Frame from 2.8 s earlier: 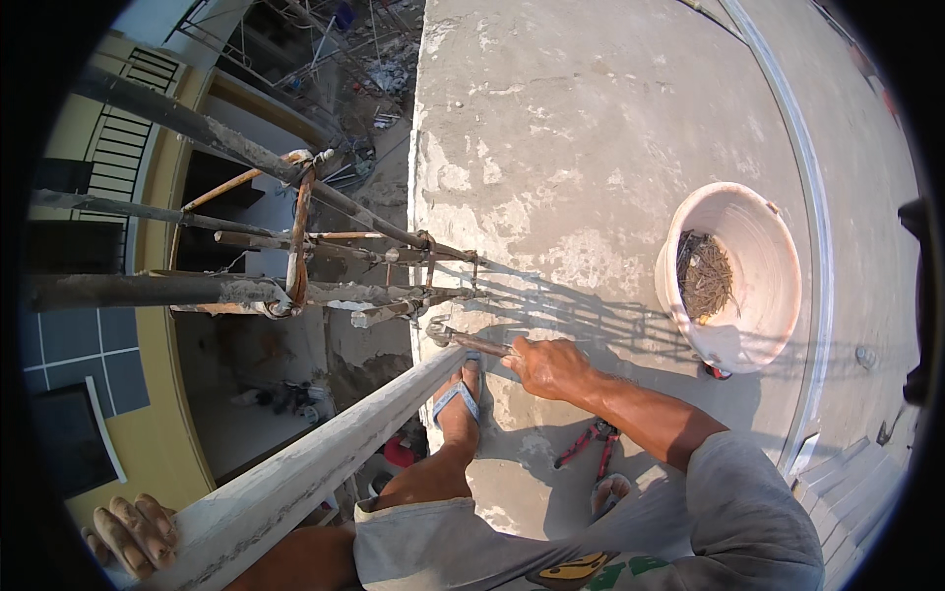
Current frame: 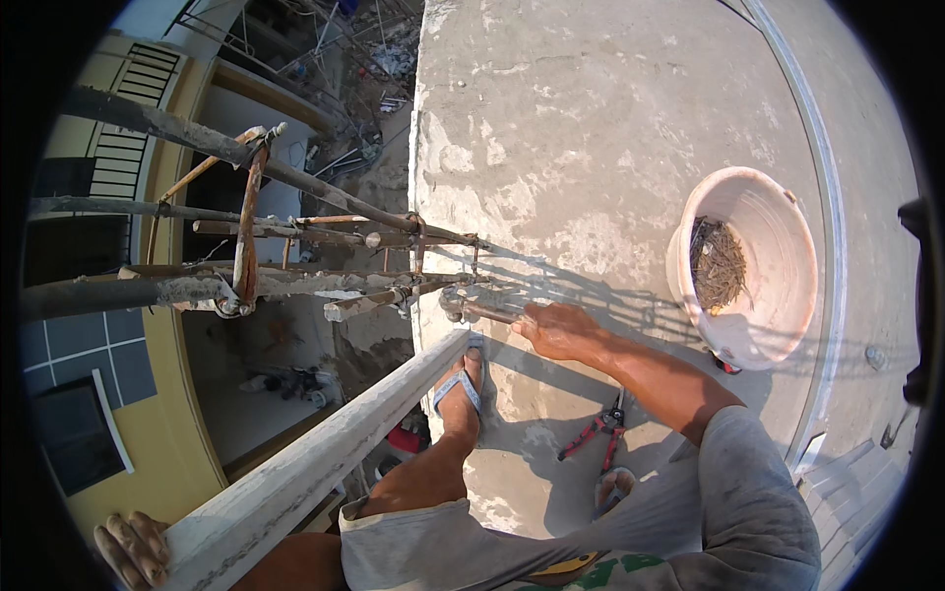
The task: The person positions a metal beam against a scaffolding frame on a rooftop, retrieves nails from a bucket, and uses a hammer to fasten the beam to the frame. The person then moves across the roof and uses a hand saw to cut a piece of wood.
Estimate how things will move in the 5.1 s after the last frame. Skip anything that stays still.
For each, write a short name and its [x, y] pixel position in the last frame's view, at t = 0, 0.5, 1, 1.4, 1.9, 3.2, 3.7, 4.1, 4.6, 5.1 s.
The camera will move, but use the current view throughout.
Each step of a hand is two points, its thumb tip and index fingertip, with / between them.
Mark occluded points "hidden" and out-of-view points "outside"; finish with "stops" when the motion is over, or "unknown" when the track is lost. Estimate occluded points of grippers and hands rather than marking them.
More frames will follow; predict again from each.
right hand: [516, 326]/[530, 316] [520, 333]/[537, 322] [518, 333]/[534, 322] [516, 333]/[530, 318] [517, 342]/[530, 325] [506, 329]/[518, 314] [529, 344]/[540, 329] [517, 334]/[529, 318] [520, 330]/[534, 316] [514, 344]/[529, 330]

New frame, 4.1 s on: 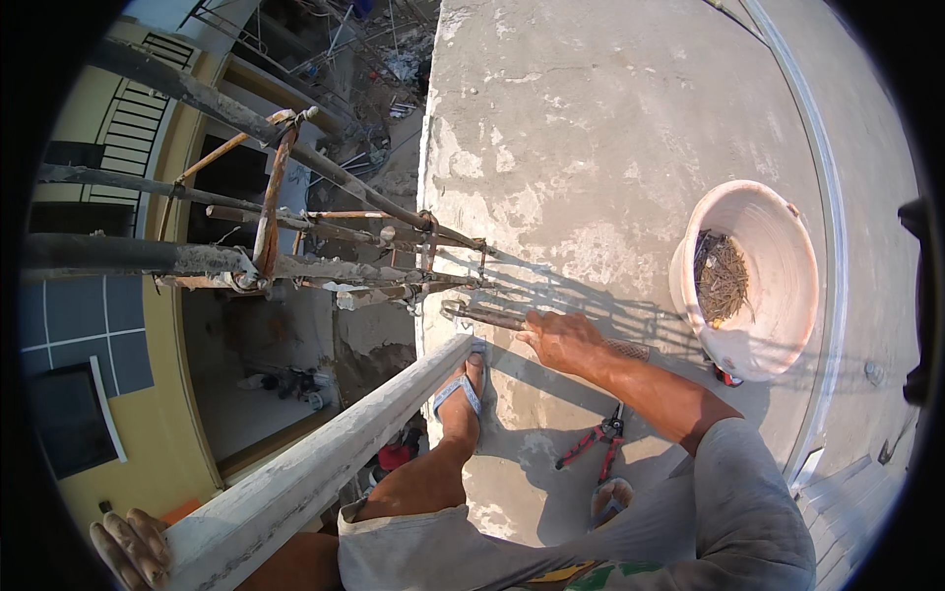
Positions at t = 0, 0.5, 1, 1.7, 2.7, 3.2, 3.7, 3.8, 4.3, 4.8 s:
claw hammer with wooden handle: [518, 322] [519, 316] [517, 332] [519, 329] [629, 367] [648, 391] stops
small metal nails: hidden hidden hidden hidden hidden hidden hidden hidden [721, 240] [770, 226]
left hand: [479, 359]/[476, 357] [481, 360]/[476, 358] [478, 358]/[469, 353] [481, 365]/[472, 359] [105, 537]/[79, 487] [73, 428]/[69, 373] [76, 479]/[48, 406] unknown
right hand: [520, 340]/[533, 325] [523, 337]/[537, 323] [517, 350]/[532, 337] [522, 350]/[537, 334] [636, 386]/[648, 380] [727, 284]/[720, 281] [701, 269]/[702, 271] [698, 267]/[700, 266] [729, 253]/[725, 244] [764, 237]/[761, 214]

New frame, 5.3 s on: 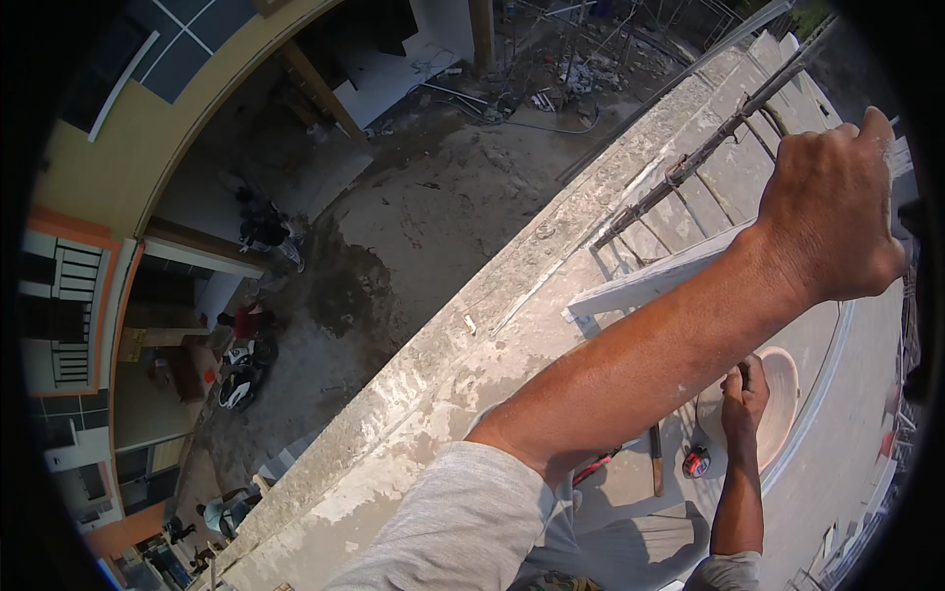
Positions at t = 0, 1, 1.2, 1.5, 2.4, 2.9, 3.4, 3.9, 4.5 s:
left hand: [879, 246]/[859, 158] [881, 213]/[821, 115] [843, 165]/[793, 106] [830, 180]/[786, 110] [549, 328]/[543, 314] [558, 313]/[542, 310] stops
right hand: [737, 377]/[735, 364] [632, 281]/[653, 254] [628, 261]/[642, 245] [637, 258]/[651, 243] [656, 267]/[665, 254] [655, 273]/[668, 256] [654, 280]/[668, 265] [656, 285]/[671, 268] [666, 286]/[677, 267]

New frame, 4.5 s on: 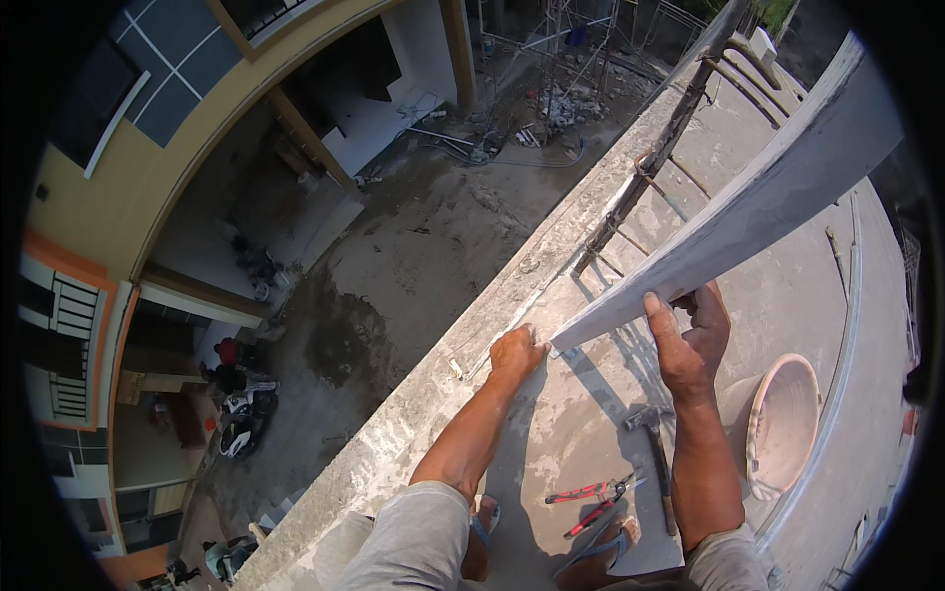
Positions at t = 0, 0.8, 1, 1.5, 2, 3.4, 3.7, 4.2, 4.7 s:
claw hammer with wooden handle: [660, 465] [660, 465] [660, 465] [660, 465] [660, 465] [665, 463] [641, 450] [610, 414] [587, 404]
small metal nails: hidden hidden hidden [608, 381] [571, 383] [531, 351] [532, 353] stops
left hand: [549, 348]/[530, 343] [546, 347]/[529, 345] [545, 348]/[529, 346] [547, 358]/[534, 368] [570, 380]/[567, 379] [542, 348]/[539, 341] [543, 349]/[540, 342] stops
right hand: [653, 301]/[665, 277] [647, 297]/[665, 276] [646, 300]/[665, 277] [598, 382]/[600, 367] [573, 391]/[583, 372] [643, 461]/[650, 455] [622, 473]/[630, 463] [601, 424]/[608, 419] [595, 413]/[604, 410]

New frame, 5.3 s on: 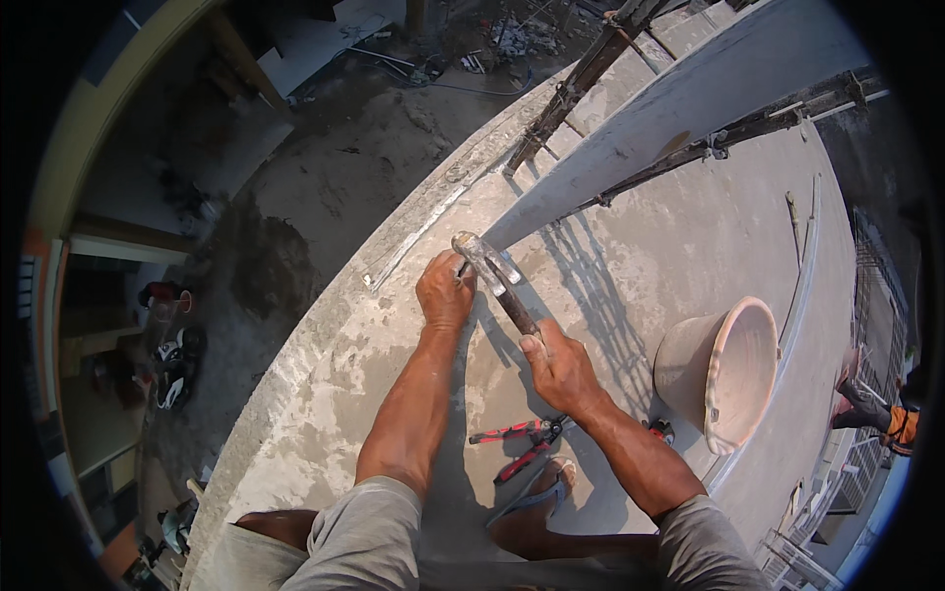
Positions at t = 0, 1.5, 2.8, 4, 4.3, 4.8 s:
claw hammer with wooden handle: [521, 318] [533, 312] [525, 314] [534, 313] [515, 314] [545, 325]
left hand: [469, 272]/[467, 256] [776, 168]/[685, 27] [742, 130]/[698, 49] [725, 113]/[672, 46] stops

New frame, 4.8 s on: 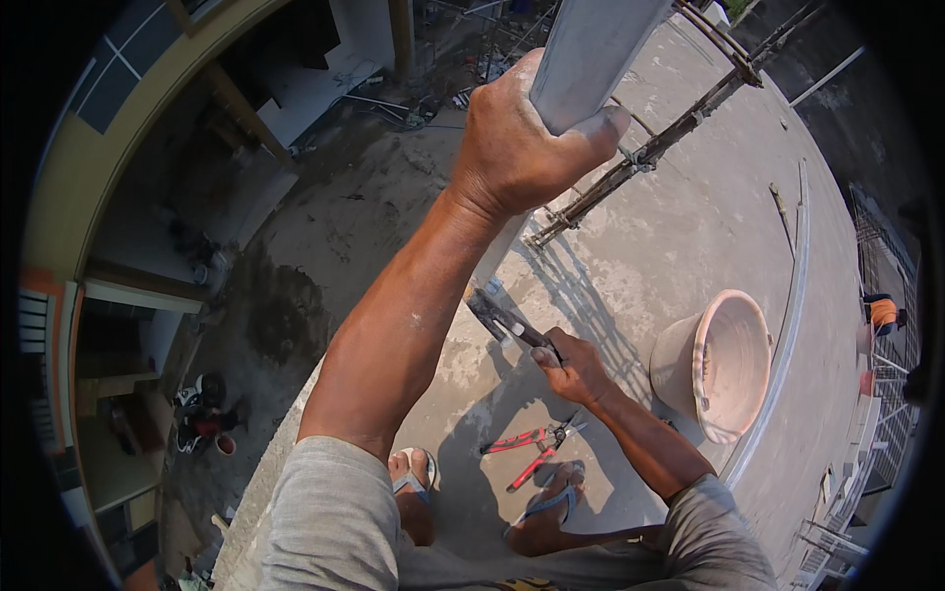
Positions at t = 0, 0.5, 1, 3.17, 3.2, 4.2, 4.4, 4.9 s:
claw hammer with wooden handle: [532, 337] [517, 334] [520, 330] [516, 330] [511, 335] [494, 352] [525, 329] [520, 331]
left hand: [621, 137]/[583, 86] [567, 112]/[553, 103] [546, 103]/[535, 92] [509, 103]/[508, 94] [509, 103]/[508, 93] [527, 108]/[522, 93] [532, 104]/[522, 93] [520, 100]/[513, 88]
right hand: [529, 352]/[540, 346] [519, 348]/[535, 345] [514, 351]/[530, 349] [513, 348]/[530, 340] [511, 354]/[526, 347] [503, 371]/[517, 360] [513, 351]/[528, 344] [512, 344]/[528, 341]

